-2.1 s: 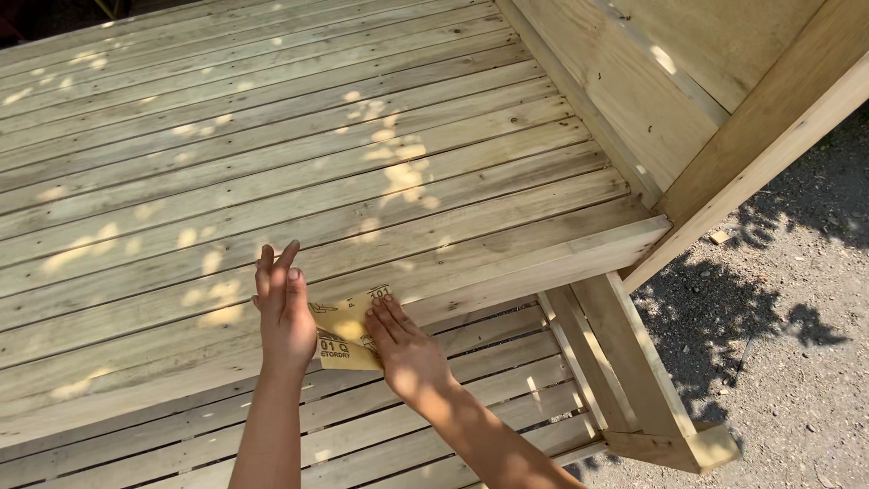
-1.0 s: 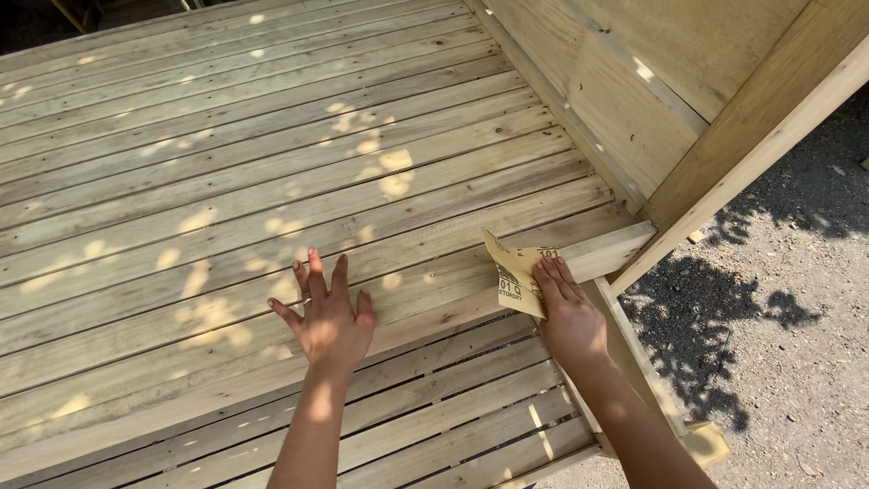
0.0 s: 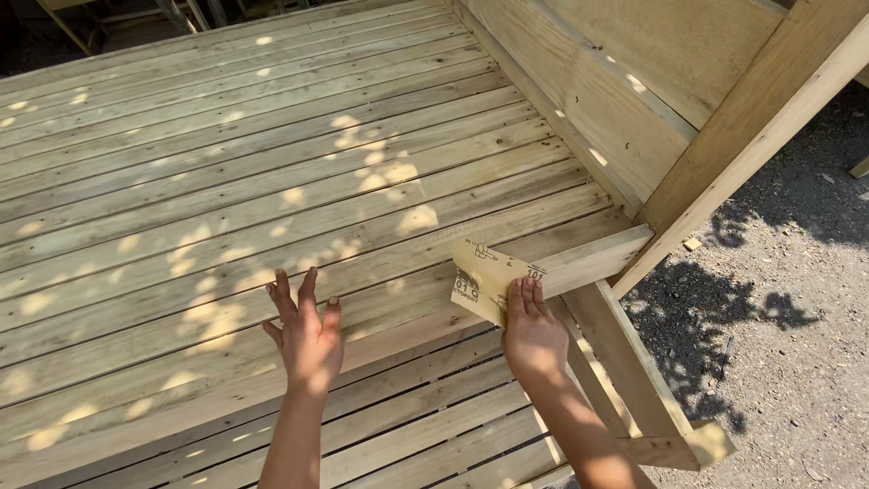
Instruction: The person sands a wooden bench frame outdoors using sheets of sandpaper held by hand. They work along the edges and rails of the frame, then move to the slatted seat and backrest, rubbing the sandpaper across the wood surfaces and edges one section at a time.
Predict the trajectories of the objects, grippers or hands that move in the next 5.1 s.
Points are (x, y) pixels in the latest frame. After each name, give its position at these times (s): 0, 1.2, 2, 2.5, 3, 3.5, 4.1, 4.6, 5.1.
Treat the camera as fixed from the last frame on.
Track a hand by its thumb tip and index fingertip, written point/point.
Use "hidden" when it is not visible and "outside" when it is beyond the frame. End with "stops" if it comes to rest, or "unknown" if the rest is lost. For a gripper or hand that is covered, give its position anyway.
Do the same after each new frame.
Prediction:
yellow sandpaper sheet: (494, 283) (528, 247) (445, 283) (337, 308) (334, 331) (318, 340) (316, 321) (308, 335) (313, 313)
left hand: (336, 299)/(313, 268) (282, 308)/(253, 289) (244, 313)/(215, 294) (245, 326)/(221, 300) (252, 320)/(231, 297) (250, 330)/(237, 299) (242, 332)/(228, 298) (245, 327)/(230, 295) (208, 359)/(173, 344)
right hand: (518, 317)/(518, 280) (531, 271)/(527, 248) (462, 311)/(447, 283) (354, 344)/(344, 310) (349, 359)/(328, 323) (344, 381)/(316, 344) (331, 355)/(316, 322) (344, 377)/(319, 341) (329, 341)/(314, 310)

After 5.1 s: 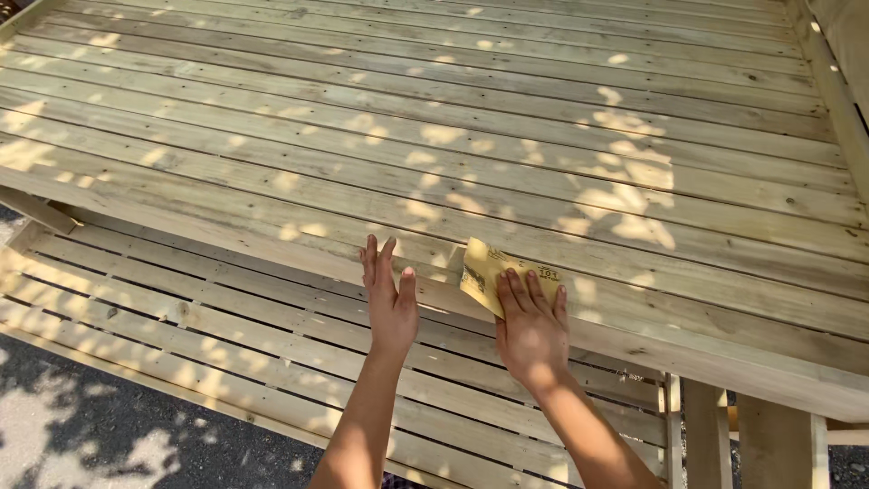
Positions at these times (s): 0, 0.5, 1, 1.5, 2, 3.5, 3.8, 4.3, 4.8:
yellow sandpaper sheet: (502, 280) (363, 252) (378, 259) (478, 297) (304, 254) (347, 252) (294, 243) (415, 278) (363, 274)
left hand: (411, 268)/(392, 239) (337, 259)/(306, 254) (347, 277)/(316, 264) (367, 308)/(341, 296) (320, 355)/(297, 332) (311, 306)/(284, 300) (288, 332)/(260, 323) (323, 293)/(300, 287) (315, 289)/(292, 282)
right hand: (502, 313)/(505, 279) (358, 251)/(377, 248) (358, 259)/(361, 219) (452, 272)/(440, 241) (259, 231)/(247, 201) (301, 251)/(292, 210) (246, 234)/(240, 191) (382, 248)/(370, 216) (328, 252)/(306, 216)

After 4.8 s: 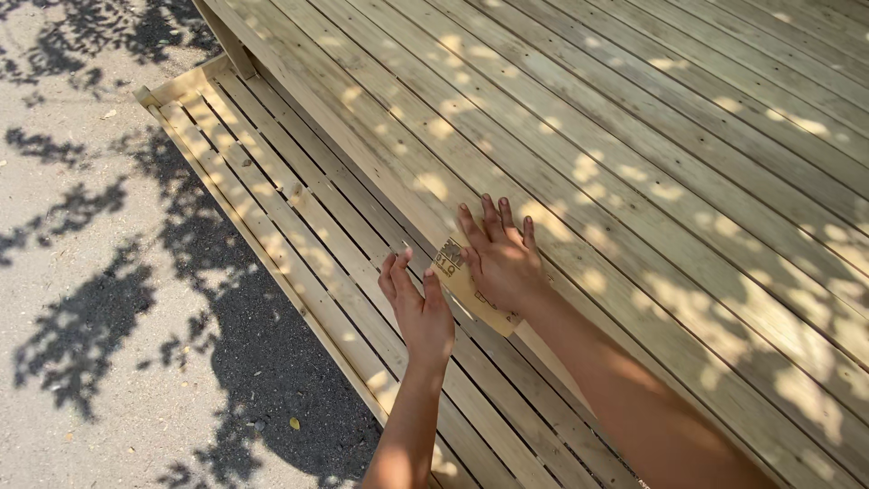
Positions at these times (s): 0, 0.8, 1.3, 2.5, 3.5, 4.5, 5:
yellow sandpaper sheet: (481, 283) hidden hidden hidden outside (235, 37) (227, 45)
left hand: (429, 271)/(411, 251) (424, 159)/(399, 128) (323, 66)/(306, 43) outside (150, 5)/outside outside outside
right hand: (459, 244)/(458, 196) (380, 178)/(381, 125) (302, 100)/(296, 49) outside outside (234, 9)/(256, 10) (247, 20)/(270, 12)

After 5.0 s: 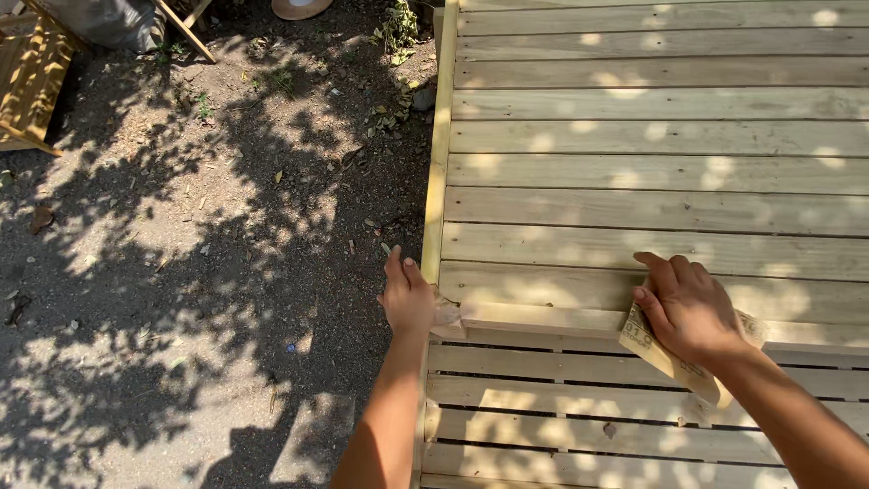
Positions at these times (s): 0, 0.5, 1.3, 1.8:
yellow sandpaper sheet: (686, 345) (573, 335) (711, 348) (570, 338)
right hand: (625, 288)/(625, 251) (530, 297)/(526, 257) (646, 284)/(639, 237) (527, 296)/(521, 253)

